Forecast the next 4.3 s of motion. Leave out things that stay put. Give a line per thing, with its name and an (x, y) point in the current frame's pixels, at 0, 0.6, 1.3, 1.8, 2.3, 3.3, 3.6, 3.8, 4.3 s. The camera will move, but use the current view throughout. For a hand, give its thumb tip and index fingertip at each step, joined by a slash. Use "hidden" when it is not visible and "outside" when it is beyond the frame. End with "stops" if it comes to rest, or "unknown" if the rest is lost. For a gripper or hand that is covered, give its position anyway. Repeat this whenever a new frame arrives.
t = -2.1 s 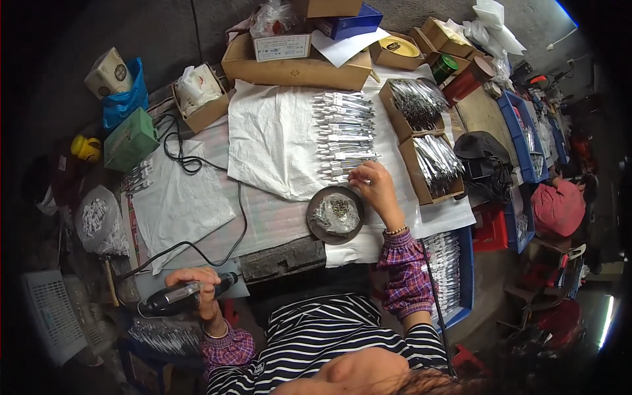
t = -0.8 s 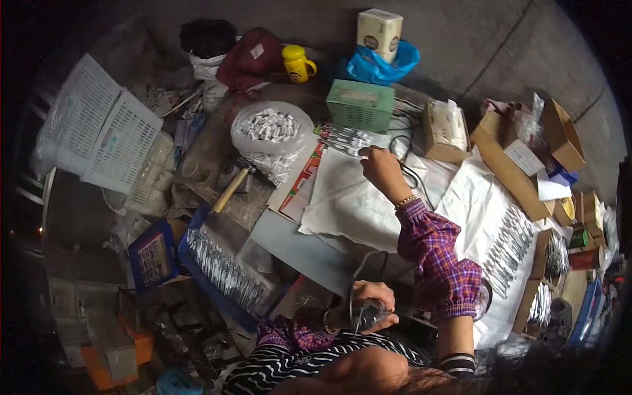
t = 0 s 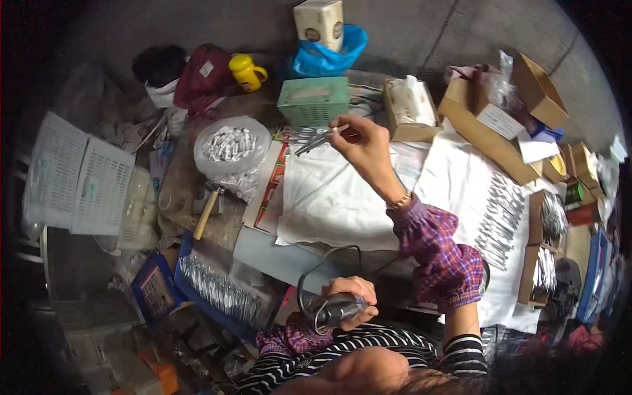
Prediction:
black corded electric screwdriver: (342, 307) (376, 302) (451, 316) (448, 315) (476, 347) (478, 349) (477, 349) (479, 347) (473, 357)
silver drawing compass with white head: (319, 139) (457, 308) (446, 319) (449, 318) (447, 317) (440, 316) stops
left hand: (377, 312)/(362, 293) (402, 307)/(396, 288) (446, 333)/(460, 312) (442, 331)/(459, 307) (471, 363)/(484, 337) (471, 370)/(483, 351) (470, 371)/(483, 352) (475, 365)/(482, 351) (474, 365)/(474, 359)
right hand: (335, 137)/(336, 128) (448, 311)/(441, 301) (440, 318)/(433, 319) (443, 318)/(437, 318) (443, 317)/(434, 324) stops

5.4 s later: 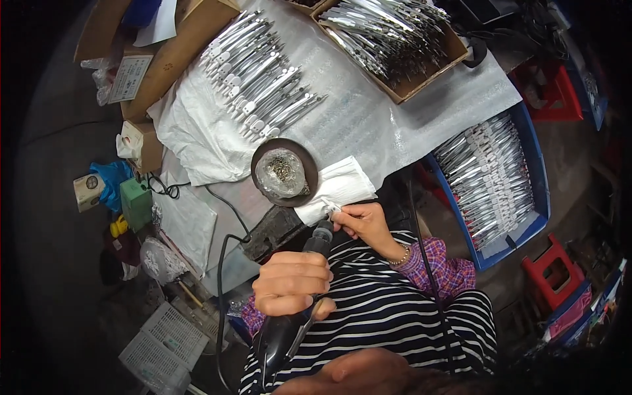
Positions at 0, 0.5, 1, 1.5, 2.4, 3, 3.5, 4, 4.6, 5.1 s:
black corded electric screwdriver: (293, 298) (298, 295) (312, 295) (302, 301) (208, 323) (214, 313) (218, 317) (212, 313) (213, 305) (207, 287)
silver drawing compass with white head: (333, 211) (334, 214) (336, 212) (343, 205) (277, 114) (294, 117) stops
silver drawing compass with white head: hidden hidden hidden hidden hidden (154, 230) (154, 230) (157, 222) (147, 300) (302, 247)
left hand: (340, 304)/(307, 298) (341, 297)/(311, 296) (357, 289)/(326, 289) (349, 291)/(321, 289) (215, 314)/(202, 313) (219, 304)/(209, 296) (223, 311)/(212, 304) (218, 308)/(208, 300) (218, 296)/(210, 294) (233, 285)/(214, 272)
right hand: (335, 215)/(336, 228) (334, 218)/(336, 230) (335, 215)/(337, 228) (339, 207)/(340, 221) (291, 96)/(284, 98) (174, 223)/(157, 237) (163, 209)/(158, 207) (160, 202)/(159, 200) (155, 270)/(150, 261) (312, 246)/(306, 233)

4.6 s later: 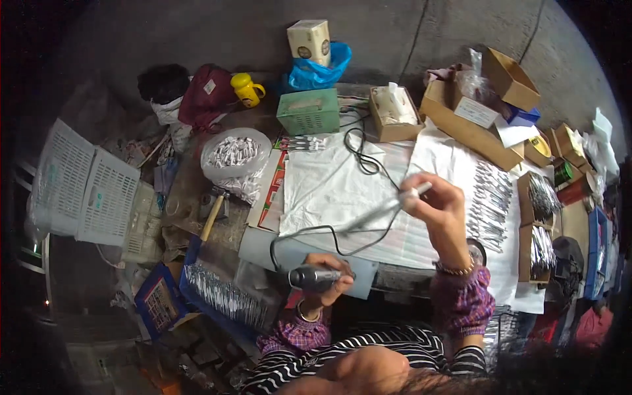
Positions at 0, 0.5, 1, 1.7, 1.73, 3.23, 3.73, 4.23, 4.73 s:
black corded electric screwdriver: (316, 277) (388, 268) (455, 301) (456, 291) (464, 295) (483, 320) stops
silver drawing compass with white head: (390, 205) (443, 307) (451, 308) (450, 303) (450, 303) (443, 304) stops
left hand: (348, 279)/(337, 268) (408, 289)/(405, 265) (452, 319)/(463, 299) (463, 314)/(466, 294) (470, 318)/(472, 294) (480, 347)/(490, 324) stops
right hand: (403, 202)/(399, 189) (436, 312)/(430, 302) (443, 308)/(436, 310) (444, 305)/(437, 309) (444, 305)/(437, 309) (441, 308)/(433, 314) stops

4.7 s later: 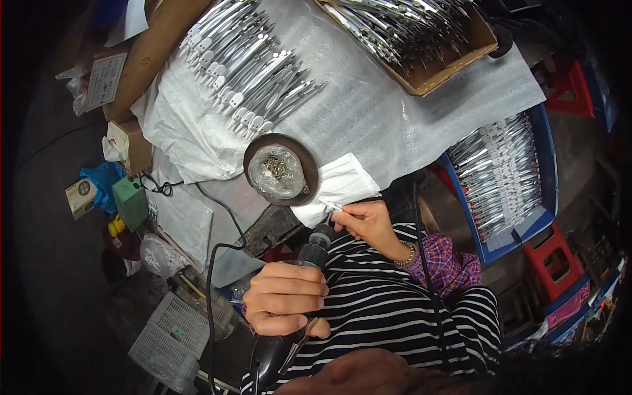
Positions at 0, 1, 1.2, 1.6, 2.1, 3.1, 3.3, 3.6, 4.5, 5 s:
black corded electric screwdriver: (288, 313) (301, 310) (297, 314) (294, 313) (294, 312) (322, 309) (323, 308) (309, 313) (216, 336) (212, 327)
silver drawing compass with white head: (335, 209) (336, 207) (334, 207) (336, 205) (335, 209) (335, 210) (336, 208) (341, 202) (254, 99) (291, 97)
left hand: (332, 328)/(301, 318) (347, 311)/(314, 309) (345, 313)/(310, 312) (342, 315)/(308, 312) (340, 320)/(305, 315) (365, 306)/(335, 313) (364, 303)/(333, 310) (359, 306)/(326, 304) (235, 338)/(214, 324) (222, 324)/(208, 313)

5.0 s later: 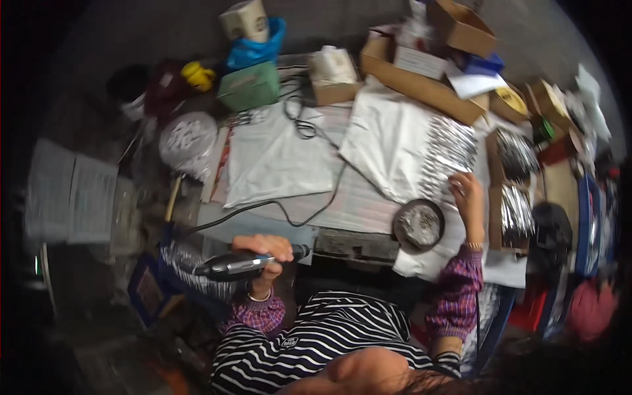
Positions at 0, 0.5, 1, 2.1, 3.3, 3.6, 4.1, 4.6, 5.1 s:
black corded electric screwdriver: (245, 264) (256, 262) (243, 268) (250, 243) (397, 263) (382, 214) (385, 214) (415, 293) (418, 293)
silver drawing compass with white head: hidden (228, 127) (241, 125) (367, 214) (413, 273) (413, 271) (413, 270) (410, 270) (408, 271)
left hand: (278, 272)/(259, 248) (287, 261)/(272, 242) (273, 268)/(256, 250) (287, 249)/(272, 229) (396, 281)/(407, 258) (396, 240)/(394, 219) (395, 239)/(392, 222) (421, 321)/(427, 292) (422, 319)/(429, 294)
right hand: (452, 187)/(452, 180) (326, 162)/(299, 152) (268, 129)/(266, 126) (374, 207)/(358, 198) (401, 273)/(394, 278) stops

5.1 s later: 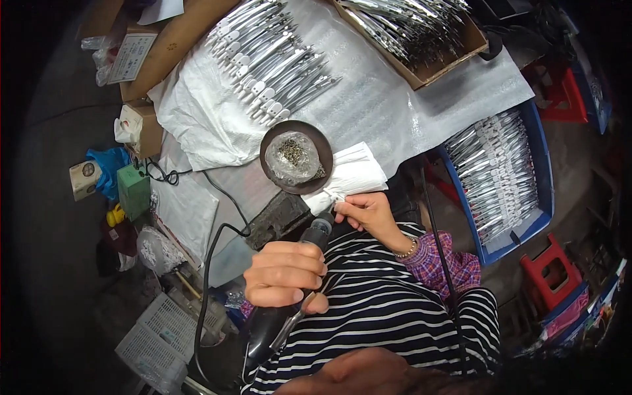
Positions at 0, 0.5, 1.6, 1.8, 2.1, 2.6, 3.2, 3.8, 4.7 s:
black corded electric screwdriver: (284, 293) (304, 291) (295, 295) (292, 288) (315, 286) (315, 290) (256, 318) (213, 326) (188, 310)
silver drawing compass with white head: (339, 201) (337, 205) (336, 201) (335, 202) (340, 203) (339, 201) (344, 198) (256, 95) hidden
left hand: (334, 300)/(296, 289) (343, 283)/(312, 288) (344, 294)/(308, 291) (339, 289)/(303, 287) (353, 280)/(325, 284) (361, 276)/(332, 278) (304, 313)/(271, 302) (240, 328)/(218, 308) (214, 318)/(195, 299)
right hand: (337, 206)/(337, 218) (337, 209)/(338, 222) (337, 206)/(338, 218) (336, 207)/(338, 220) (338, 208)/(339, 219) (339, 204)/(340, 219) (342, 205)/(345, 216) (264, 94)/(258, 83) (287, 152)/(248, 160)

